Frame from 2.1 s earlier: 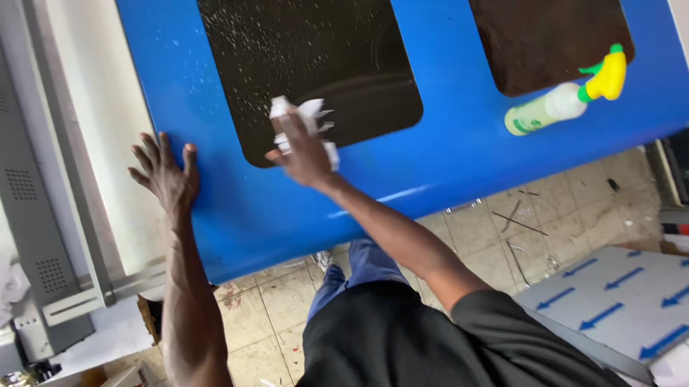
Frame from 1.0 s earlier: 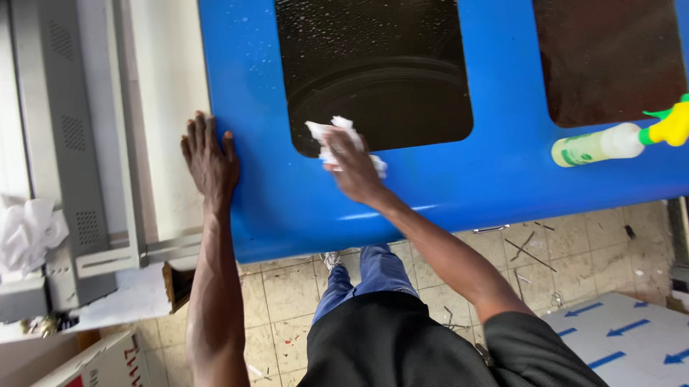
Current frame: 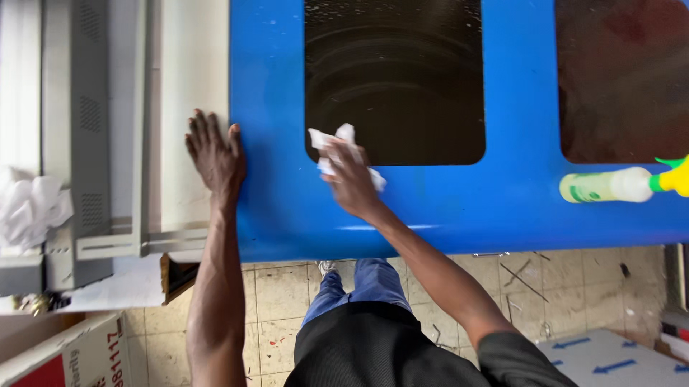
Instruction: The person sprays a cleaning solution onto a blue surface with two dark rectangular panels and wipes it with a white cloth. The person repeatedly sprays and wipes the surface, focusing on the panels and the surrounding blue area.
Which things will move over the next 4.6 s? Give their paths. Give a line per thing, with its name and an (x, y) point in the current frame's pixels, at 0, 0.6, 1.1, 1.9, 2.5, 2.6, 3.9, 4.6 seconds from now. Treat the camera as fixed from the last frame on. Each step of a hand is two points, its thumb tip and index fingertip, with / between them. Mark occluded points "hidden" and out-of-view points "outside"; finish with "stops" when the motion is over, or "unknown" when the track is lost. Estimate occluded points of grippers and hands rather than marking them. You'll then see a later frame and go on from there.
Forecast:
white wiping cloth: (342, 154) (367, 92) (478, 134) (343, 114) (327, 75) (308, 109) (349, 114) (311, 88)
left hand: (240, 121)/(210, 109) (245, 121)/(210, 103) (235, 95)/(199, 80) (236, 89)/(205, 73) (228, 88)/(196, 75) (230, 86)/(199, 70) (232, 91)/(206, 74) (220, 91)/(194, 72)
right hand: (319, 177)/(321, 155) (330, 91)/(345, 67) (464, 127)/(486, 107) (330, 141)/(325, 118) (295, 95)/(311, 55) (284, 143)/(288, 107) (333, 124)/(336, 99) (291, 114)/(285, 82)

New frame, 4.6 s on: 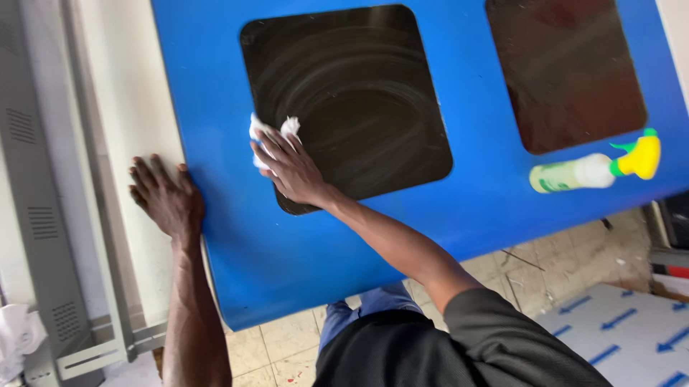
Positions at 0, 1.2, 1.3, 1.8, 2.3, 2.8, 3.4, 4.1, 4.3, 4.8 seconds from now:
white wiping cloth: (271, 141) (469, 130) (465, 101) (294, 174) (455, 12) (322, 60) outside outside outside (267, 46)
left hand: (179, 163)/(148, 151) (182, 165)/(151, 155) (187, 163)/(153, 154) (180, 156)/(145, 145) (181, 162)/(146, 160) (177, 164)/(142, 158) (184, 144)/(142, 140) (214, 74)/(172, 52) (224, 71)/(185, 49) (193, 80)/(166, 64)
right hand: (257, 171)/(243, 142) (452, 120)/(481, 99) (447, 83)/(477, 68) (284, 213)/(277, 179) outside (311, 85)/(307, 54) outside outside outside (255, 68)/(246, 34)

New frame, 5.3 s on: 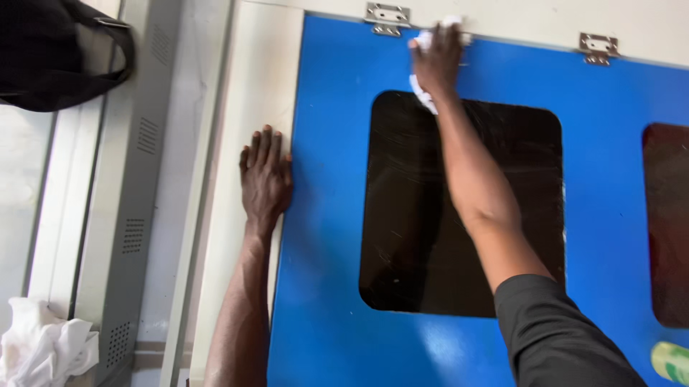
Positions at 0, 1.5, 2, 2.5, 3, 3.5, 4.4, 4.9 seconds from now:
white wiping cloth: (433, 56) (364, 84) (271, 97) (297, 173) (368, 98) (274, 97) (268, 40) (256, 127)
left hand: (291, 156)/(281, 134) (279, 161)/(266, 143) (259, 151)/(245, 129) (254, 152)/(250, 139) (253, 149)/(249, 131) (238, 156)/(227, 143) (250, 164)/(226, 147) (245, 157)/(223, 143)
right hand: (402, 28)/outside (339, 90)/(352, 50) (241, 123)/(241, 78) (279, 191)/(269, 153) (346, 111)/(363, 68) (241, 100)/(246, 58) (246, 34)/outside (246, 151)/(237, 120)

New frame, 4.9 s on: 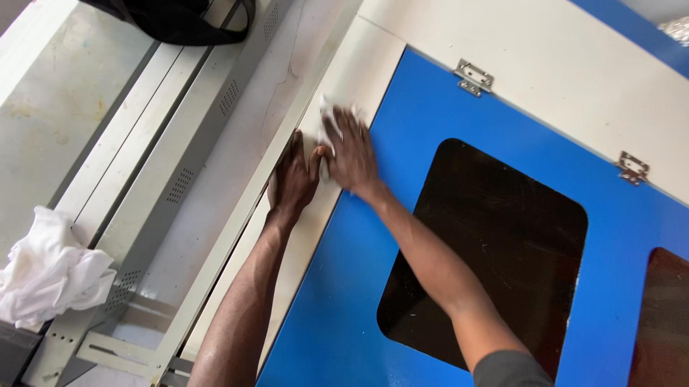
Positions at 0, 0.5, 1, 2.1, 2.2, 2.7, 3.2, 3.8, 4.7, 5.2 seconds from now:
white wiping cloth: (338, 129) (336, 185) (334, 244) (336, 102) (321, 133) (313, 310) (285, 226) (399, 314) (459, 328) (582, 302)
left hand: (321, 152)/(300, 131) (315, 154)/(300, 137) (323, 175)/(320, 157) (313, 217)/(287, 174) (322, 219)/(296, 174) (242, 330)/(242, 319) (190, 386)/(175, 366) (172, 355)/(166, 327) (292, 303)/(289, 286) (328, 230)/(306, 208)

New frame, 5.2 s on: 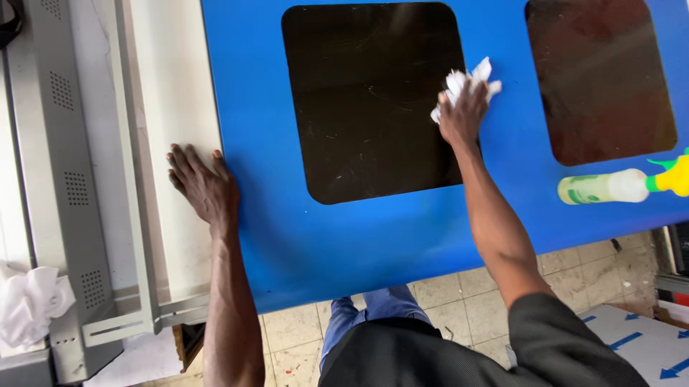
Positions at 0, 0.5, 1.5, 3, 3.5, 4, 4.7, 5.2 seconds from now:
white wiping cloth: (465, 89) (310, 130) (347, 135) (314, 159) (456, 184) (309, 244) (532, 206) (471, 238)
left hand: (218, 154)/(189, 147) (206, 151)/(186, 142) (218, 152)/(193, 140) (213, 149)/(186, 137) (236, 185)/(213, 168) (277, 219)/(250, 200) (262, 303)/(240, 286) (265, 302)/(243, 275)
right hand: (437, 91)/(469, 73) (299, 161)/(289, 134) (329, 168)/(331, 136) (306, 195)/(297, 167) (429, 201)/(440, 181) (295, 279)/(291, 249) (514, 215)/(519, 197) (452, 239)/(459, 227)

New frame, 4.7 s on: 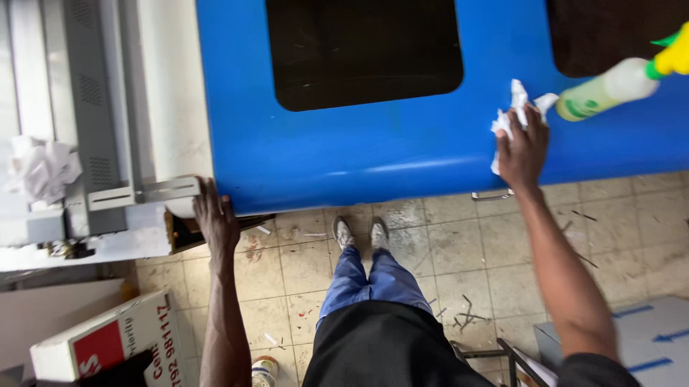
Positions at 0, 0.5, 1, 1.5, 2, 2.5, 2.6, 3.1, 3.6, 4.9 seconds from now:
white wiping cloth: (518, 116) (434, 143) (204, 184) (351, 168) (218, 167) (451, 151) (514, 146) (441, 148) (687, 125) outside
spray bottle with yellow trigger head: (627, 82) (627, 82) (627, 82) (627, 82) (627, 82) (627, 82) (627, 82) (627, 82) (627, 82) (555, 121)
left hand: (228, 193)/(208, 174) (240, 201)/(215, 168) (206, 235)/(195, 208) (167, 270)/(179, 256) (219, 213)/(230, 198) (255, 157)/(249, 153) (253, 166)/(247, 158) (259, 157)/(254, 151) (344, 160)/(344, 143) (602, 106)/(604, 83)
right hand: (495, 127)/(506, 109) (414, 145)/(423, 132) (176, 208)/(182, 190) (344, 170)/(342, 153) (210, 176)/(212, 161) (427, 164)/(427, 147) (500, 154)/(503, 137) (415, 163)/(418, 143) (659, 140)/(668, 117) outside

